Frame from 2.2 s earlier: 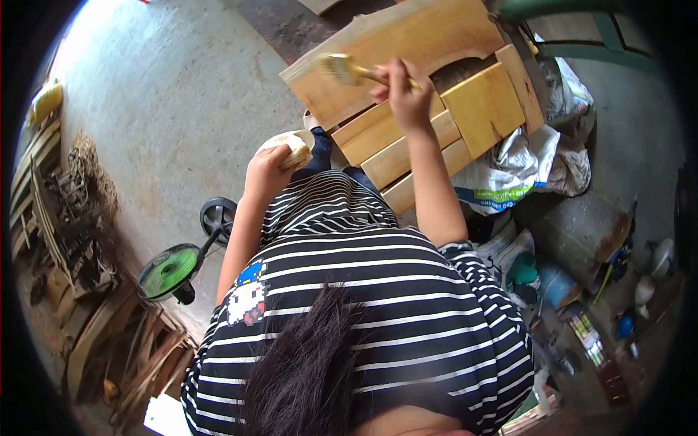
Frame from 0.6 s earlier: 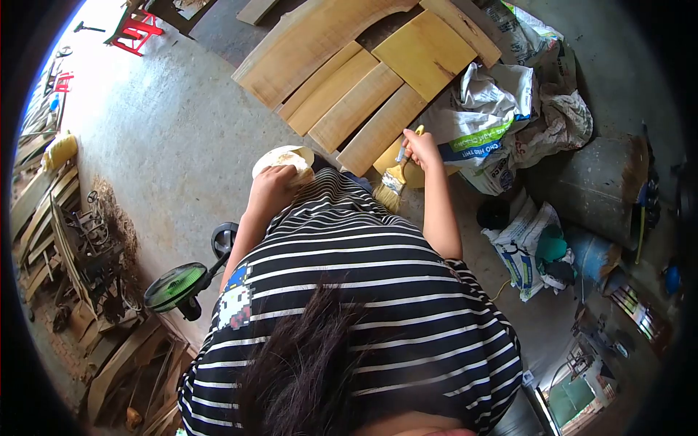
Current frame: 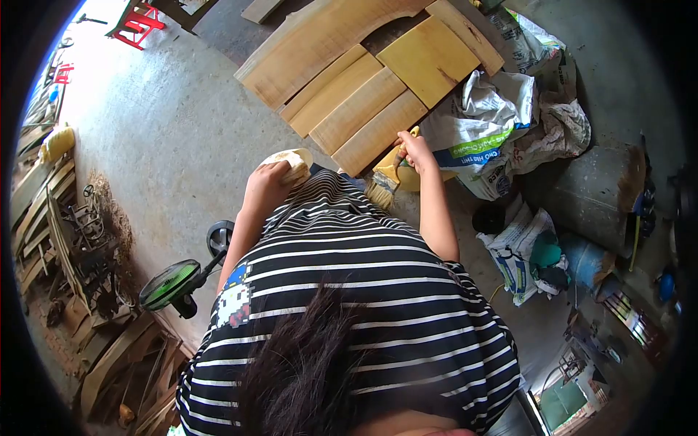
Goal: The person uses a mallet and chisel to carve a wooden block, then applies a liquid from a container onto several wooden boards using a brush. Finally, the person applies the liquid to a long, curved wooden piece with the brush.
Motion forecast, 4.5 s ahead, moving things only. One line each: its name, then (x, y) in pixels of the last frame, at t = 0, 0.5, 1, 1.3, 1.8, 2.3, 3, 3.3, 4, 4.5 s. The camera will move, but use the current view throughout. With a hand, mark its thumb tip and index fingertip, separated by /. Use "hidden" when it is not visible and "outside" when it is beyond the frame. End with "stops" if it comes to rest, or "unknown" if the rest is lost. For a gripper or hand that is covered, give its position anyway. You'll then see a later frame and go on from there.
yellow-handled paintbrush: (390, 172) (380, 173) (283, 202) (303, 223) (339, 195) (502, 93) (477, 42) (456, 46) (412, 57) (429, 25)
cream plastic container with handle: (288, 167) (264, 188) (273, 196) (285, 211) (315, 189) (371, 124) (364, 119) (361, 118) (328, 129) (327, 131)
left hand: (293, 183)/(285, 175) (268, 204)/(259, 199) (272, 222)/(264, 217) (281, 241)/(274, 238) (304, 213)/(296, 209) (360, 133)/(350, 133) (350, 133)/(344, 135) (351, 137)/(344, 138) (326, 152)/(319, 152) (327, 156)/(319, 153)
right hand: (399, 133)/(398, 145) (397, 130)/(393, 150) (295, 190)/(299, 192) (298, 224)/(302, 218) (329, 193)/(333, 191) (533, 93)/(516, 95) (483, 30)/(477, 41) (467, 28)/(463, 39) (413, 68)/(417, 73) (431, 27)/(433, 33)

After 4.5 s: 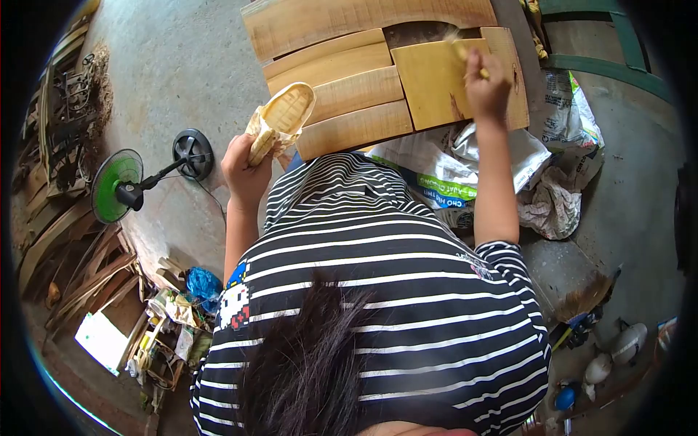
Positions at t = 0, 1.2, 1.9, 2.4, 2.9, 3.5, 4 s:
yellow-handled paintbrush: (464, 52) (406, 88) (500, 84) (502, 82) (516, 47) (548, 86) (555, 145)
cream plastic container with handle: (282, 120) (313, 118) (307, 115) (311, 109) (314, 109) stops
left hand: (271, 146)/(262, 142) (304, 139)/(297, 138) (286, 131)/(279, 132) (288, 123)/(282, 128) (290, 119)/(281, 128) (289, 116)/(282, 119) (290, 116)/(285, 117)
right hand: (463, 56)/(463, 63) (414, 82)/(413, 84) (531, 70)/(517, 76) (529, 73)/(528, 83) (546, 58)/(543, 62) (570, 95)/(570, 86) (563, 119)/(558, 116)

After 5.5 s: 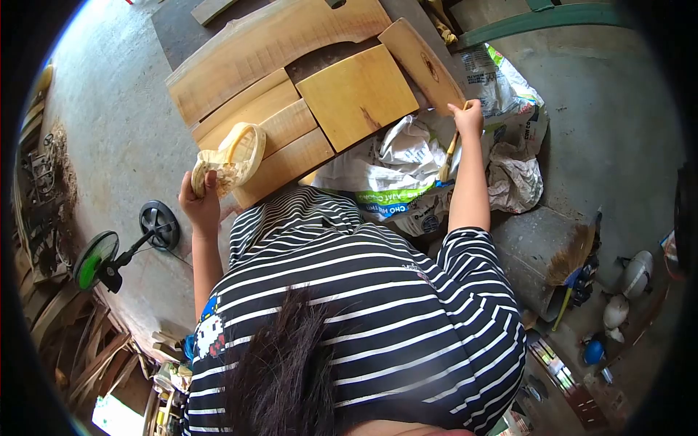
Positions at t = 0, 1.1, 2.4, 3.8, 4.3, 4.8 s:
yellow-handled paintbrush: (452, 148) (432, 122) (405, 142) (419, 129) (444, 88) (407, 103)
cream plastic container with handle: (231, 158) (231, 159) (230, 160) (230, 158) (225, 159) (251, 146)
square yellowish wooden board: (358, 96) (358, 96) (356, 96) (354, 79) stops
left hand: (211, 171)/(208, 171) (212, 170)/(209, 175) (214, 171)/(210, 178) (214, 168)/(210, 177) (216, 172)/(210, 173) (249, 169)/(237, 173)
right hand: (449, 106)/(462, 107) (429, 121)/(442, 120) (358, 137)/(373, 128) (420, 94)/(424, 97) (426, 94)/(442, 88) (428, 69)/(424, 91)

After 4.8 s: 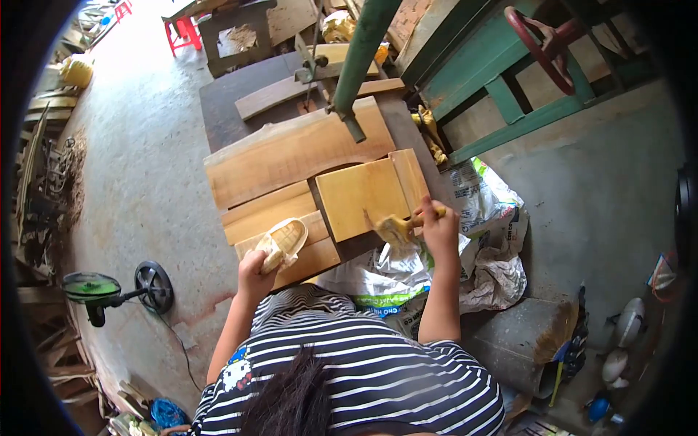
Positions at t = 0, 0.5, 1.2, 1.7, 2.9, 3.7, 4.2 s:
yellow-handled paintbrush: (406, 223) (323, 249) (320, 255) (315, 255) (324, 264) (282, 224) (287, 192)
cream plastic container with handle: (282, 243) (295, 247) (298, 251) (294, 255) (215, 312) (214, 313) (194, 293)
left hand: (277, 261)/(268, 262) (295, 271)/(285, 269) (296, 276)/(289, 272) (294, 284)/(288, 275) (221, 320)/(212, 319) (218, 320)/(211, 315) (200, 303)/(193, 299)
right hand: (422, 198)/(419, 214) (334, 235)/(330, 244) (323, 248)/(321, 252) (318, 253)/(318, 254) (328, 273)/(324, 272) (274, 242)/(274, 238) (291, 198)/(289, 197)

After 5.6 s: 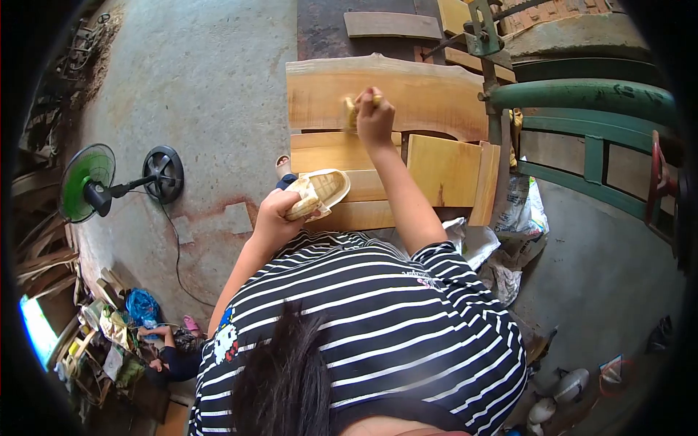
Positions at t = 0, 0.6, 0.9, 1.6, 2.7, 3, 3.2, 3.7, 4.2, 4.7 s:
yellow-handled paintbrush: (356, 109) (337, 94) (313, 99) (490, 107) (289, 95) (418, 146) (442, 188) (472, 153) (467, 213) (501, 158)
left hand: (314, 215)/(305, 209) (322, 212)/(307, 208) (316, 210)/(307, 206) (318, 205)/(309, 200) (321, 208)/(309, 202) (326, 207)/(318, 200) (326, 205)/(315, 200) (323, 198)/(316, 194) (321, 197)/(314, 194) (322, 197)/(310, 195)
right hand: (367, 91)/(363, 101) (365, 74)/(358, 81) (332, 74)/(330, 81) (488, 102)/(494, 99) (328, 77)/(316, 89) (445, 157)/(436, 156) (465, 194)/(459, 199) (490, 149)/(482, 155) (497, 203)/(491, 208) (530, 169)/(518, 168)

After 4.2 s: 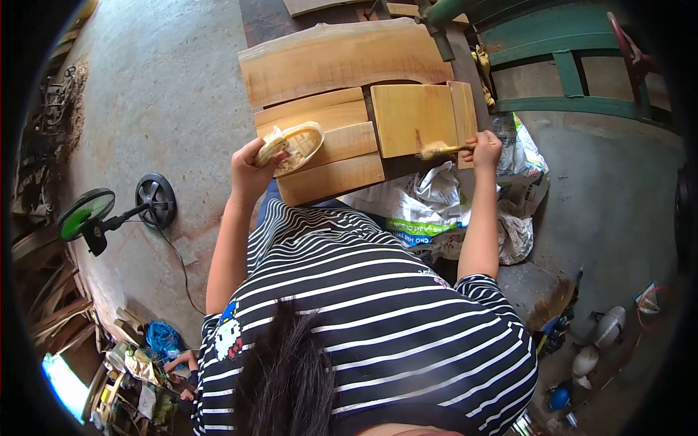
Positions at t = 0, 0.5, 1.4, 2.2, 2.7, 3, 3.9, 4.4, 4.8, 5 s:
yellow-handled paintbrush: (449, 149) (469, 88) (489, 93) (481, 151) (478, 162) (450, 159) (404, 180) (403, 203) (381, 174) (377, 172)
cream plastic container with handle: (291, 147) (291, 148) (294, 145) (294, 145) (283, 149) (274, 153) (281, 147) (288, 146) stops
left hand: (283, 153)/(275, 151) (283, 152)/(272, 153) (281, 148)/(273, 148) (282, 144)/(274, 147) (269, 151)/(262, 153) (253, 164)/(247, 165) (267, 149)/(261, 149) (280, 145)/(272, 147) stops
right hand: (478, 131)/(473, 137) (501, 90)/(490, 93) (511, 94)/(503, 100) (508, 148)/(501, 154) (507, 152)/(500, 159) (476, 150)/(470, 162) (434, 150)/(424, 171) (397, 171)/(397, 180) (377, 179)/(382, 174) (375, 177)/(383, 175)

